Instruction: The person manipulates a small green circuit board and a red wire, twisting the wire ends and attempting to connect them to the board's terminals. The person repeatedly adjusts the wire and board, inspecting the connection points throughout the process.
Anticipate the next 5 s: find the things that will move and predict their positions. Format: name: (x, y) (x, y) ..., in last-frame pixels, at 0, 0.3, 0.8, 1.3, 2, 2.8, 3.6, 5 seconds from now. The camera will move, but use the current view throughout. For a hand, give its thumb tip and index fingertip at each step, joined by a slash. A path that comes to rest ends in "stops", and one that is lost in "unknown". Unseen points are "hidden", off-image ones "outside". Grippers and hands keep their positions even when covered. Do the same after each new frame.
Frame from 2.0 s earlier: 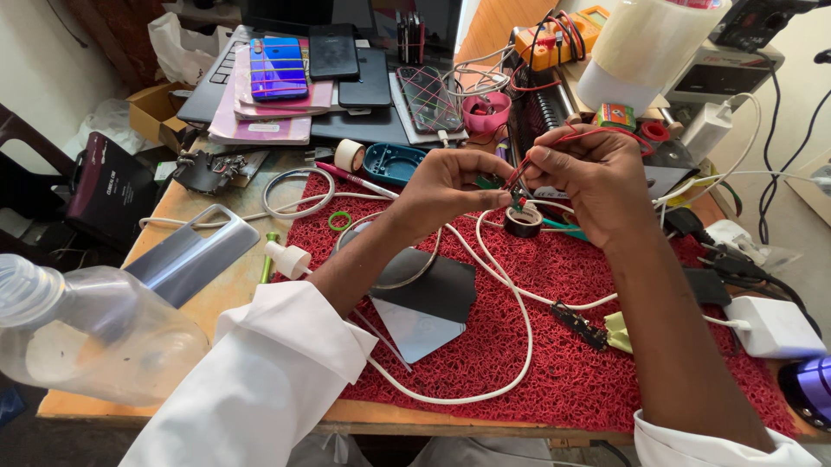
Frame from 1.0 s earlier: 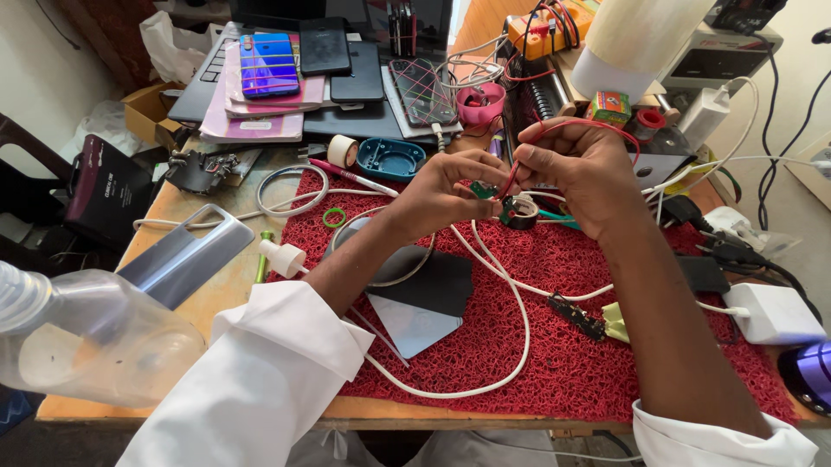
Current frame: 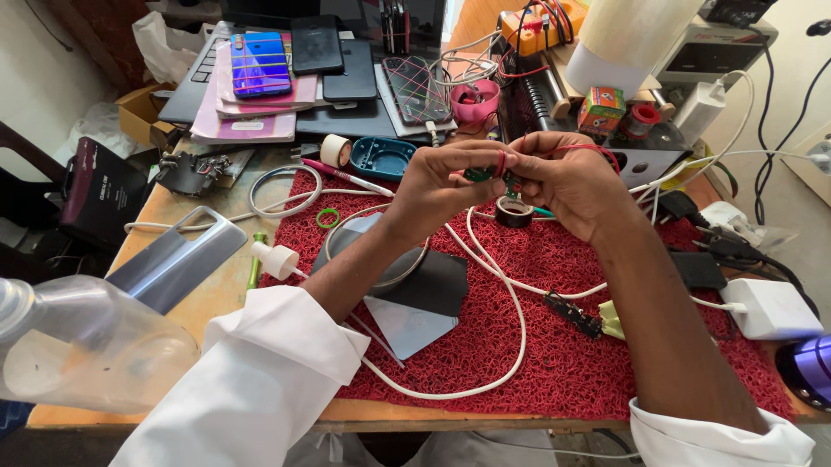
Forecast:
small green circuit board with red and black wires: (488, 175) (479, 158) (479, 165) (482, 167) (504, 166) hidden hidden hidden
left hand: (499, 189)/(508, 158) (487, 169)/(494, 141) (488, 179)/(497, 146) (495, 180)/(506, 146) (502, 179)/(508, 138) (496, 184)/(502, 144) (462, 165)/(478, 138) (482, 150)/(484, 149)
right hand: (514, 153)/(511, 155) (533, 130)/(526, 158) (519, 146)/(510, 99) (505, 165)/(491, 140) (508, 154)/(498, 150) (510, 161)/(500, 158) (513, 165)/(514, 174) (499, 185)/(491, 181)

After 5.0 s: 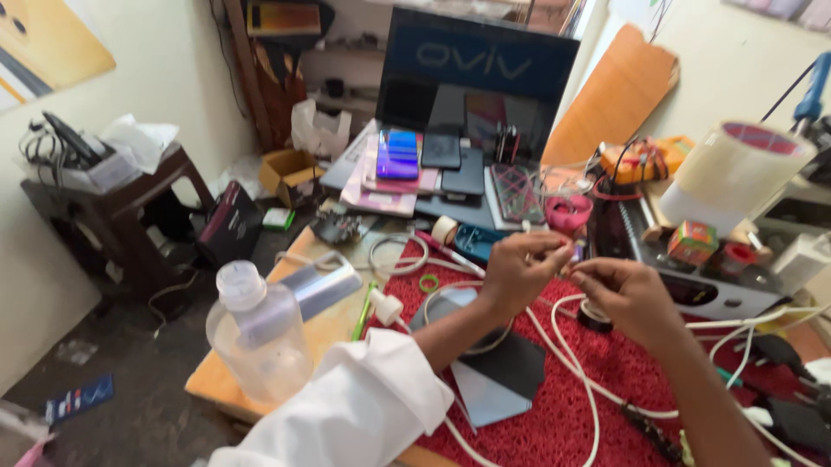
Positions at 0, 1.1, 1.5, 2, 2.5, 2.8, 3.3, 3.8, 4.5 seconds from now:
left hand: (569, 249)/(571, 248) (577, 293)/(576, 284) (571, 282)/(565, 271) (571, 285)/(561, 277) (567, 288)/(565, 274) (570, 283)/(564, 270) (572, 281)/(559, 271) (571, 270)/(564, 258) (570, 261)/(570, 249)
right hand: (579, 281)/(571, 275) (601, 261)/(601, 252) (585, 269)/(584, 253) (574, 271)/(578, 248) (567, 277)/(565, 257) (569, 274)/(571, 257) (573, 271)/(577, 257) (583, 265)/(577, 253) (575, 272)/(579, 250)

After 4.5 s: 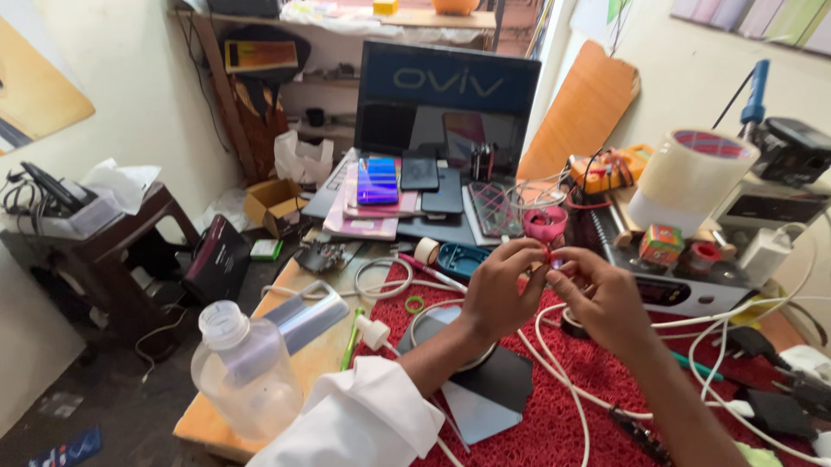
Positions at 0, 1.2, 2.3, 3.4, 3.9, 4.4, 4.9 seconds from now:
small green circuit board with red and black wires: (538, 269) (530, 273) (522, 271) (529, 277) (526, 276) stops
right hand: (553, 278)/(556, 257) (561, 273)/(560, 265) (556, 276)/(555, 264) (548, 284)/(547, 270) (567, 274)/(566, 261) (564, 274)/(565, 268) (555, 280)/(561, 259)

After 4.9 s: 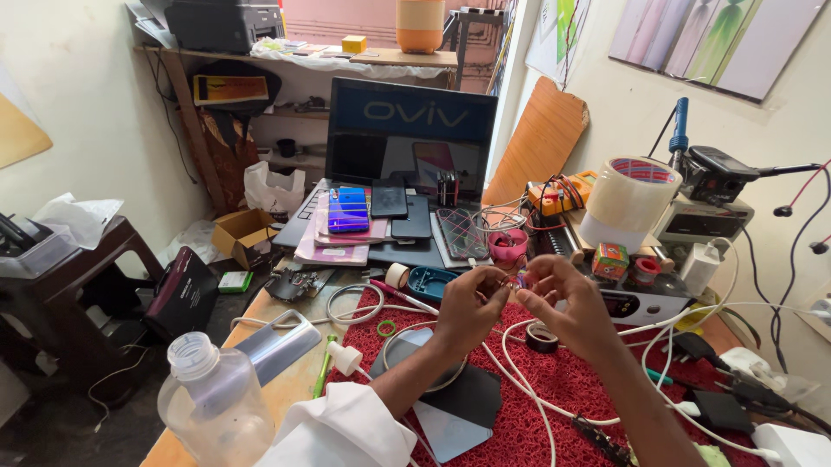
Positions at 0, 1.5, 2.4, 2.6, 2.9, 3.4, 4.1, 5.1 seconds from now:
small green circuit board with red and black wires: (491, 292) (509, 297) (551, 301) (549, 302) (557, 299) (589, 292) (605, 294) (581, 287)
left hand: (508, 288)/(508, 280) (505, 282)/(520, 279) (518, 301)/(516, 299) (517, 302)/(515, 297) (526, 302)/(518, 302) (536, 315)/(525, 320) (506, 283)/(508, 278) (467, 249)/(488, 264)
right hand: (522, 296)/(528, 276) (566, 271)/(559, 267) (540, 294)/(542, 293) (537, 291)/(540, 291) (538, 294)/(545, 287) (578, 284)/(579, 280) (597, 279)/(602, 273) (565, 288)/(566, 277)

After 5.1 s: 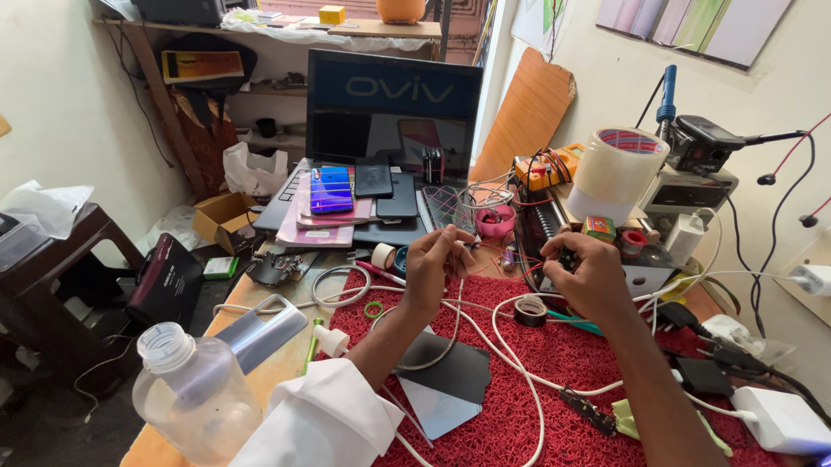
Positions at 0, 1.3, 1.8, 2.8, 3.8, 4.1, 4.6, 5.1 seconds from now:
small green circuit board with red and black wires: (565, 261) (555, 259) (526, 270) (518, 262) (531, 250) (530, 248) (530, 249) (517, 253)
left hand: (450, 227)/(472, 241) (461, 235)/(469, 240) (499, 268)/(503, 253) (503, 277)/(503, 266) (464, 255)/(466, 245) (469, 260)/(475, 247) (467, 243)/(466, 237) (484, 261)/(489, 254)
right hand: (549, 262)/(549, 251) (536, 263)/(534, 256) (502, 275)/(503, 255) (512, 277)/(512, 253) (521, 266)/(523, 228) (518, 264)/(525, 223) (521, 265)/(524, 224) (531, 268)/(513, 225)

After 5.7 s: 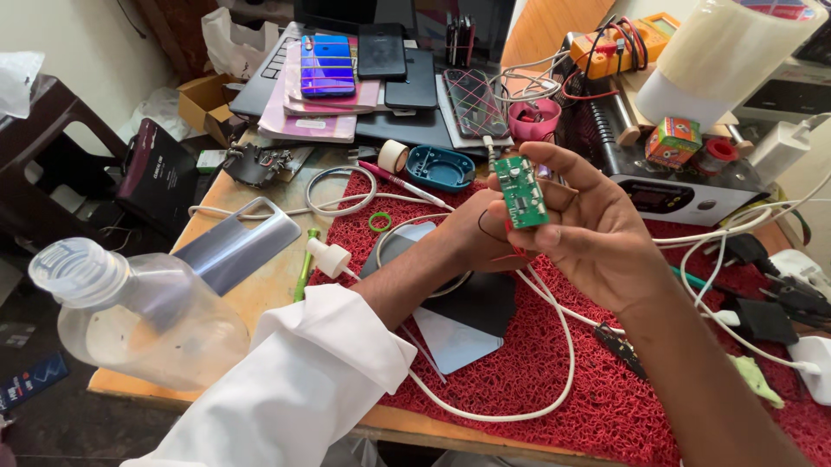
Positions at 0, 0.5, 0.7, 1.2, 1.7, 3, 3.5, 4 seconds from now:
small green circuit board with red and black wires: (521, 192) (534, 186) (536, 184) (535, 184) (536, 189) (557, 186) (555, 183) (554, 190)
left hand: (543, 251)/(541, 236) (543, 247)/(543, 232) (537, 247)/(537, 234) (538, 248)/(536, 233) (542, 243)/(533, 236) (539, 176)/(552, 157) (544, 204)/(553, 143) (540, 196)/(539, 134)
right hand: (548, 229)/(526, 148) (562, 207)/(539, 146) (566, 205)/(542, 143) (568, 203)/(543, 144) (585, 199)/(549, 146) (560, 182)/(556, 163) (574, 183)/(583, 152) (570, 180)/(587, 146)

